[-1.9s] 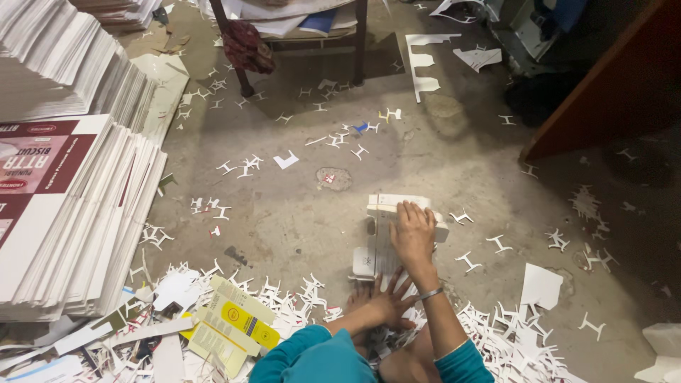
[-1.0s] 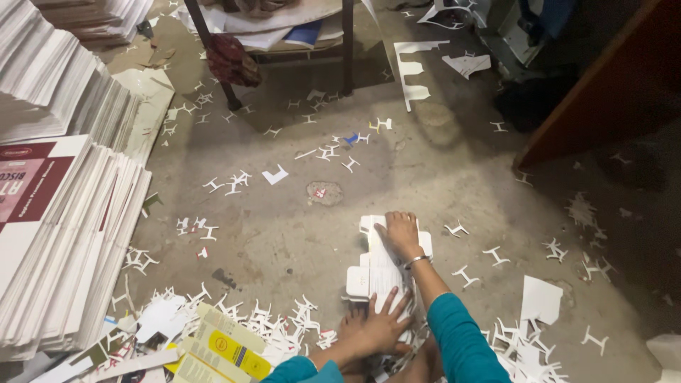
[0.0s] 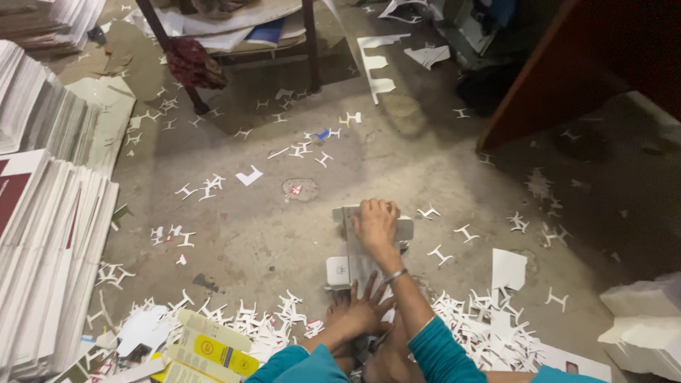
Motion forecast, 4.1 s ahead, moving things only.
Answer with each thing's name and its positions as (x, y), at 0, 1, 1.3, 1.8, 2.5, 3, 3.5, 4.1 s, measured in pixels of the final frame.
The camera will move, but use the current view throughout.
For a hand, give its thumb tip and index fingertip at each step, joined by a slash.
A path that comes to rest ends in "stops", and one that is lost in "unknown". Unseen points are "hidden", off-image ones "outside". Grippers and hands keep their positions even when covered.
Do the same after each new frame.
stack of white die-cut carton blanks: (365, 251) (360, 253) (362, 254) (366, 257) (364, 258) (368, 263) (375, 261) (383, 252)
left hand: (390, 330)/(397, 297) (390, 331)/(393, 292) (389, 335)/(396, 298) (382, 236)/(356, 208) (418, 342)/(414, 316) (346, 253)/(314, 244) (355, 246)/(346, 256) (355, 239)/(352, 248)
right hand: (353, 218)/(363, 208) (350, 234)/(357, 205) (347, 217)/(357, 196) (350, 244)/(358, 217) (356, 249)/(360, 228) (390, 240)/(418, 229) (389, 246)/(398, 246) (387, 255)/(388, 252)

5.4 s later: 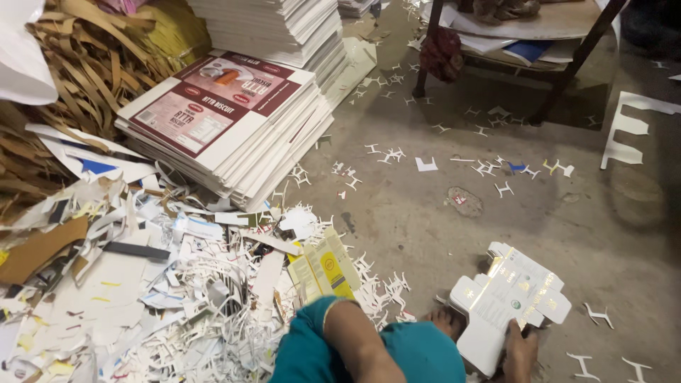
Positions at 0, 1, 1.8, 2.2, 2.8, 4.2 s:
stack of white die-cut carton blanks: (504, 303) (501, 301) (485, 311) (482, 311) stops
left hand: (434, 341)/(433, 318) (445, 330)/(462, 319) (479, 288)/(460, 285) (473, 286)/(457, 282) (456, 274)/(444, 286) (458, 264)/(452, 281)
right hand: (514, 308)/(523, 314) (504, 313)/(507, 318) (532, 317)/(523, 320) (521, 317)/(521, 323) (510, 321)/(493, 344) (517, 322)/(496, 339)

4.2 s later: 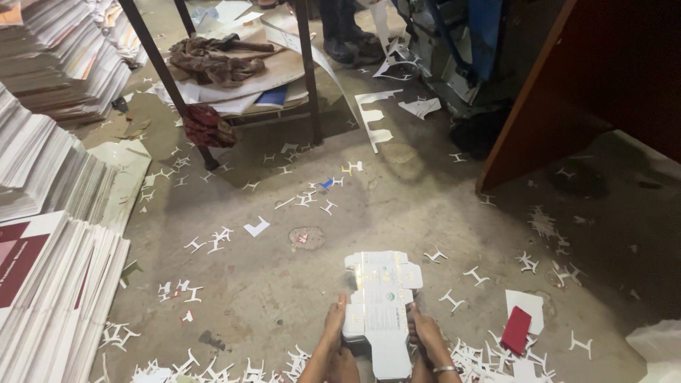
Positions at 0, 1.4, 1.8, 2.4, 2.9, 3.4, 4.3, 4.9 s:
stack of white die-cut carton blanks: (381, 307) (380, 303) (377, 301) (380, 306) (385, 310) (385, 309) (396, 303) (496, 274)
left hand: (344, 285)/(351, 301) (362, 292)/(348, 298) (369, 315)/(341, 282) (360, 346)/(363, 290) (379, 339)/(345, 284) (372, 316)/(343, 292) (373, 305)/(349, 297) (404, 334)/(391, 312)
right hand: (410, 295)/(407, 321) (443, 372)/(466, 376) (417, 347)/(422, 340) (392, 311)/(396, 322) (403, 311)/(399, 321) (399, 308)/(395, 316) (410, 311)/(403, 306) (484, 282)/(509, 267)

